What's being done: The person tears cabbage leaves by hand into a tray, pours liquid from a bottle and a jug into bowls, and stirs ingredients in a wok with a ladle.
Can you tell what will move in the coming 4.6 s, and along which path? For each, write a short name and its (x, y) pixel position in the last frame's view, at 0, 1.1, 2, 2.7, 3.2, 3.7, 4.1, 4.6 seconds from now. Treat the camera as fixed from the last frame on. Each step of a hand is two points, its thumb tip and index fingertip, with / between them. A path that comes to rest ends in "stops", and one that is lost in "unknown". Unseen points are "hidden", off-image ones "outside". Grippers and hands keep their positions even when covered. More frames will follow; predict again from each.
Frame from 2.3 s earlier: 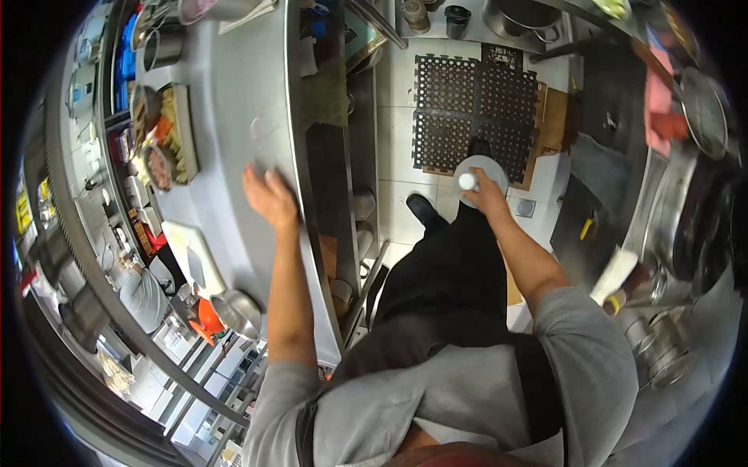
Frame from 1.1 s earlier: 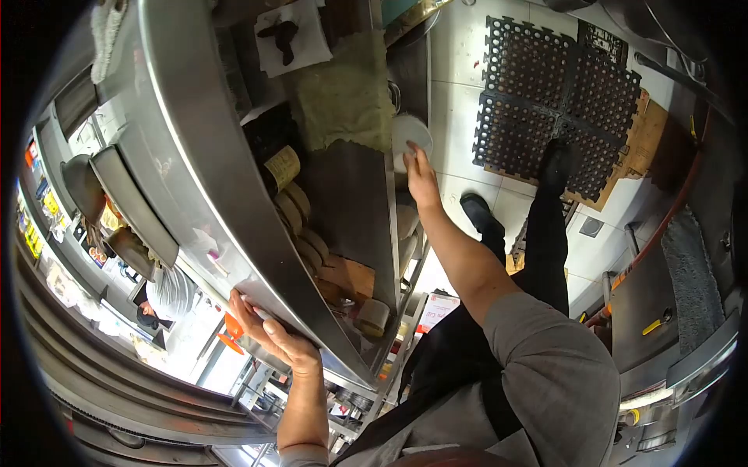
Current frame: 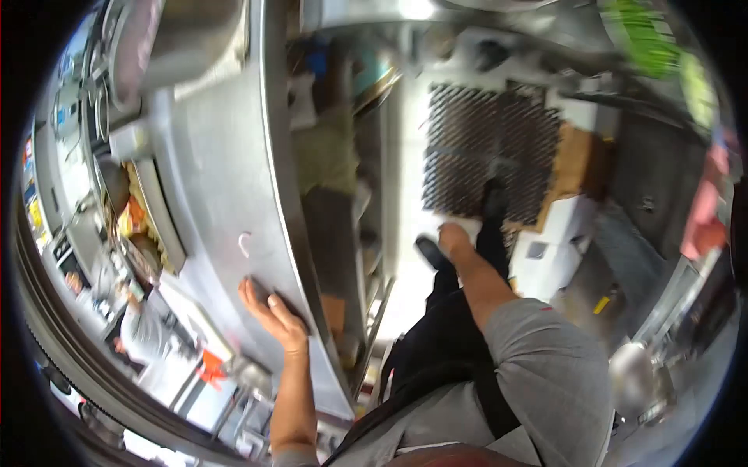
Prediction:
left hand: (271, 299)/(248, 283) (253, 295)/(230, 284) unknown
right hand: (442, 232)/(440, 231) (618, 218)/(618, 222) unknown

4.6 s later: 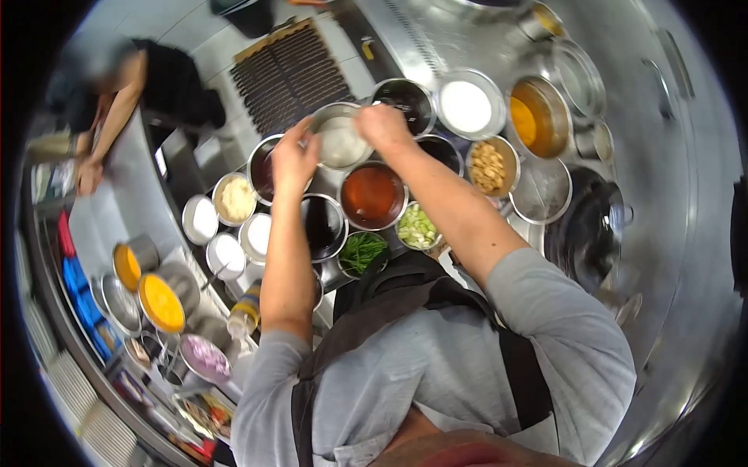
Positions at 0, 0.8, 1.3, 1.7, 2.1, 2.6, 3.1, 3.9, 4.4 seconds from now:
long steel ladle with wooden handle: hidden (554, 340) (550, 319) (592, 342) (632, 166) (616, 122) (677, 125) (656, 235) (565, 331)
small metal spoon: (348, 119) hidden hidden hidden (376, 119) (376, 119) (376, 119) (376, 119) hidden
left hand: (317, 138)/(310, 120) (588, 402)/(598, 397) (583, 418)/(583, 414) (538, 302)/(543, 285) (587, 167)/(585, 155) (556, 70)/(552, 72) (557, 72)/(557, 76) (517, 294)/(517, 283) (406, 300)/(401, 294)
right hand: (362, 122)/(367, 124) (560, 342)/(557, 343) (510, 366)/(508, 367) (544, 362)/(542, 365) (614, 217)/(618, 210) (612, 169)/(610, 163) (668, 178)/(677, 163) (623, 273)/(634, 266) (543, 350)/(548, 346)

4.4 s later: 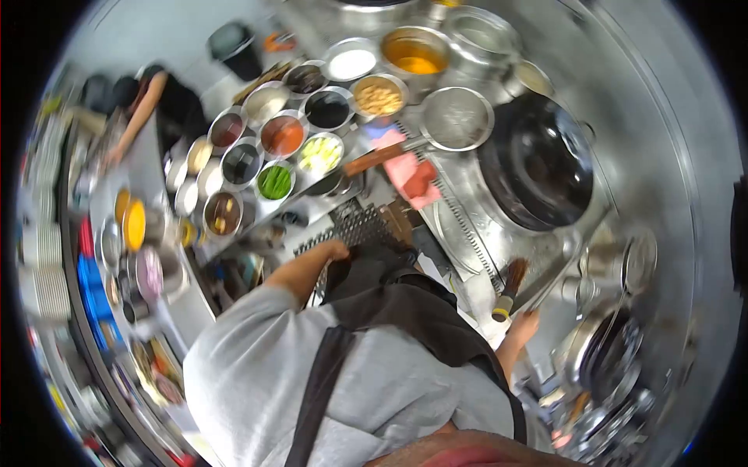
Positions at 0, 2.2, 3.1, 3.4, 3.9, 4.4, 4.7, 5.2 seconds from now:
long steel ladle with wooden handle: (549, 280) hidden hidden hidden hidden (521, 297) (521, 297) hidden
left hand: (344, 260)/(343, 258) (306, 331)/(303, 329) (305, 324)/(303, 322) (313, 330)/(312, 328) (319, 338)/(318, 334) (293, 332)/(294, 330) (274, 312)/(275, 310) (342, 380)/(341, 378)

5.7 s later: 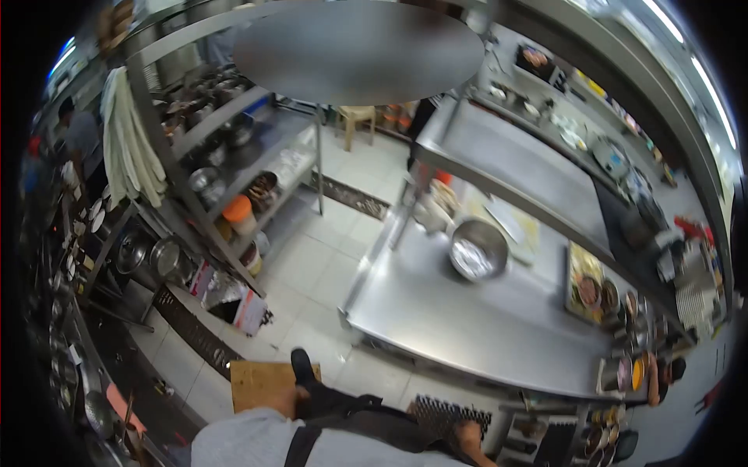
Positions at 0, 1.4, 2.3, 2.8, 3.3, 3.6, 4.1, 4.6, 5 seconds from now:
left hand: (306, 407)/(309, 394) (318, 194)/(317, 196) (335, 141)/(331, 145) (341, 131)/(339, 134) (321, 94)/(319, 97) (332, 103)/(330, 107) (322, 102)/(320, 105) (336, 125)/(332, 130) (337, 124)/(335, 129)
right hand: (455, 425)/(456, 427) (356, 173)/(360, 177) (428, 150)/(429, 153) (406, 111)/(408, 114) (376, 83)/(377, 86) (377, 85)/(381, 89) (376, 92)/(378, 94) (378, 94)/(380, 97) (385, 102)/(386, 104)

